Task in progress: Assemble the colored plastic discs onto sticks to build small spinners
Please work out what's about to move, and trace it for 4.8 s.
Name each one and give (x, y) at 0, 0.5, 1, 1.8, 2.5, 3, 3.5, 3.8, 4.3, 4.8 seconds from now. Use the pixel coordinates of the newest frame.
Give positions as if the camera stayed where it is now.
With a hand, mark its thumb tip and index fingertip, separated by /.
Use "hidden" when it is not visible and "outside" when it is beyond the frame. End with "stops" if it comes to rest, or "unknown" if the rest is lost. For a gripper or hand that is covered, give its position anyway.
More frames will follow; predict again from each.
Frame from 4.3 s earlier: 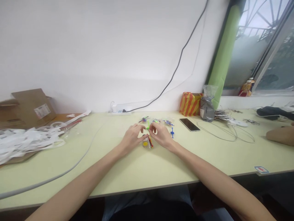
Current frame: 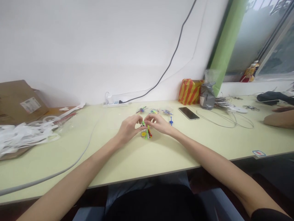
green plastic disc: (143, 123) (153, 126) (153, 128) stops
blue plastic disc: (171, 122) hidden hidden hidden (172, 122) (157, 114) (146, 119) (146, 123) (142, 124) (140, 123)
blue plastic stick: (171, 121) (171, 121) (171, 121) (171, 121) (172, 124) (156, 111) (146, 116) (147, 118) (150, 123) (151, 129)
left hand: (147, 127)/(142, 124) (141, 122)/(145, 118) (141, 124)/(146, 118) (140, 125)/(146, 119) (140, 125)/(146, 119) (144, 124)/(146, 118) (147, 123)/(146, 123) (148, 124)/(147, 125) (143, 124)/(142, 126) (143, 124)/(142, 125)
right hand: (145, 122)/(145, 125) (155, 125)/(154, 127) (155, 127)/(152, 128) (156, 127)/(153, 129) (170, 121)/(172, 121) (157, 116)/(155, 114) (145, 120)/(146, 119) (145, 120)/(147, 122) (147, 118)/(150, 122) (150, 122)/(152, 127)

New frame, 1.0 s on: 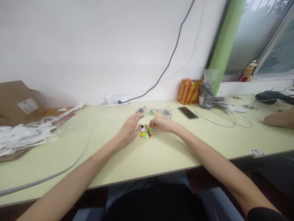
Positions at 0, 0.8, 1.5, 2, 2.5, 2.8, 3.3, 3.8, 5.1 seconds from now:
blue plastic disc: hidden hidden (171, 122) (156, 114) (145, 120) (145, 123) (141, 124) stops
blue plastic stick: (170, 118) (170, 118) (171, 124) (155, 111) (145, 116) (146, 118) (150, 123) (151, 129) (150, 132)
left hand: (140, 124)/(145, 118) (139, 125)/(146, 119) (139, 125)/(146, 119) (143, 125)/(146, 118) (146, 123)/(146, 124) (147, 124)/(147, 125) (142, 124)/(142, 126) stops
right hand: (155, 127)/(152, 128) (155, 127)/(153, 129) (170, 121)/(172, 121) (156, 116)/(154, 114) (144, 120)/(146, 119) (145, 120)/(147, 122) (146, 119)/(149, 122) (149, 122)/(152, 127) (149, 122)/(151, 128)

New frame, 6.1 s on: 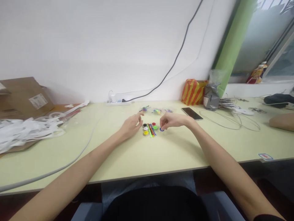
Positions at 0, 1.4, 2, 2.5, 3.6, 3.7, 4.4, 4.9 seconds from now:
left hand: (142, 121)/(144, 117) (143, 122)/(146, 117) (143, 122)/(146, 116) (143, 122)/(146, 117) (130, 121)/(130, 116) stops
right hand: (162, 131)/(163, 130) (157, 134)/(158, 132) (157, 133)/(158, 131) (158, 126)/(159, 124) (158, 121)/(152, 116) (158, 122)/(152, 116) (153, 114)/(144, 106) (143, 115)/(139, 113)

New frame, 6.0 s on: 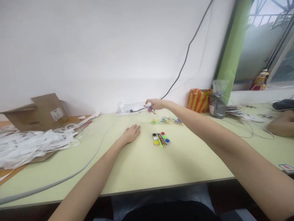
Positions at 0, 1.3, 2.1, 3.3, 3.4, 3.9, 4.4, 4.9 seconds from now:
clear plastic bag: (150, 108) (142, 118) (159, 125) (133, 124) (134, 125) (135, 127) hidden hidden
red plastic disc: (151, 109) hidden hidden (150, 121) stops
red plastic stick: (153, 112) hidden hidden (148, 121) stops
left hand: (140, 131)/(139, 126) (139, 119)/(143, 111) (153, 127)/(154, 134) (130, 120)/(129, 124) (128, 122)/(126, 125) (131, 125)/(134, 124) (136, 129)/(136, 125) (131, 129)/(134, 125)
right hand: (151, 110)/(146, 105) (152, 121)/(150, 110) (166, 120)/(169, 111) (160, 129)/(163, 110) (160, 129)/(163, 110) (161, 131)/(160, 113) (162, 132)/(157, 117) (152, 122)/(150, 122)

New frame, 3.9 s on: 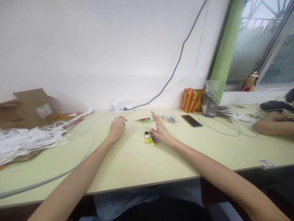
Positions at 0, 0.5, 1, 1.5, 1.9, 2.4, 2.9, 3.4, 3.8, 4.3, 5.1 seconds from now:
red plastic disc: (143, 120) (143, 120) (142, 119) (142, 115) (147, 125) (148, 124) (147, 127) (151, 131) (151, 130) (151, 130) (148, 127)
red plastic stick: (140, 120) (140, 120) (139, 120) (140, 113) (147, 126) (147, 122) (150, 130) (153, 133) (153, 134) (154, 132) (153, 124)
left hand: (124, 124)/(127, 123) (129, 128)/(129, 124) (124, 128)/(128, 124) (140, 125)/(140, 121) (149, 129)/(147, 128) (147, 127)/(148, 125) (146, 129)/(150, 129) (146, 130)/(153, 132) (151, 132)/(152, 129) (150, 131)/(153, 132) (151, 131)/(150, 128)
right hand: (153, 130)/(152, 112) (155, 131)/(150, 116) (145, 121)/(144, 121) (143, 118)/(143, 118) (145, 128)/(150, 129) (149, 127)/(144, 123) (150, 127)/(151, 129) (149, 127)/(150, 129) (150, 127)/(152, 129) (152, 127)/(154, 129) (148, 127)/(150, 129)

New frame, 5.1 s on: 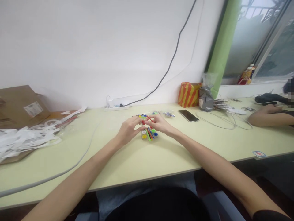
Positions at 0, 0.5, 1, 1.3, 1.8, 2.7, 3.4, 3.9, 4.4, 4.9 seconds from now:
red plastic disc: (143, 123) (153, 116) (157, 126) stops
red plastic stick: (149, 120) (156, 115) (158, 122) (161, 124) (166, 127) (163, 132) stops
left hand: (146, 127)/(145, 124) (144, 124)/(145, 113) (139, 124)/(143, 118) (139, 124)/(144, 119) (140, 123)/(144, 118) (141, 124)/(145, 119) (141, 124)/(145, 120) (141, 124)/(145, 120) (139, 124)/(145, 120) (132, 121)/(136, 116)
right hand: (143, 123)/(145, 125) (153, 118)/(153, 120) (157, 126)/(156, 126) (158, 121)/(159, 121) (160, 125)/(167, 130) (163, 132)/(167, 130) (162, 132)/(165, 129) (161, 132)/(165, 129) (161, 130)/(165, 128) (150, 118)/(147, 116)

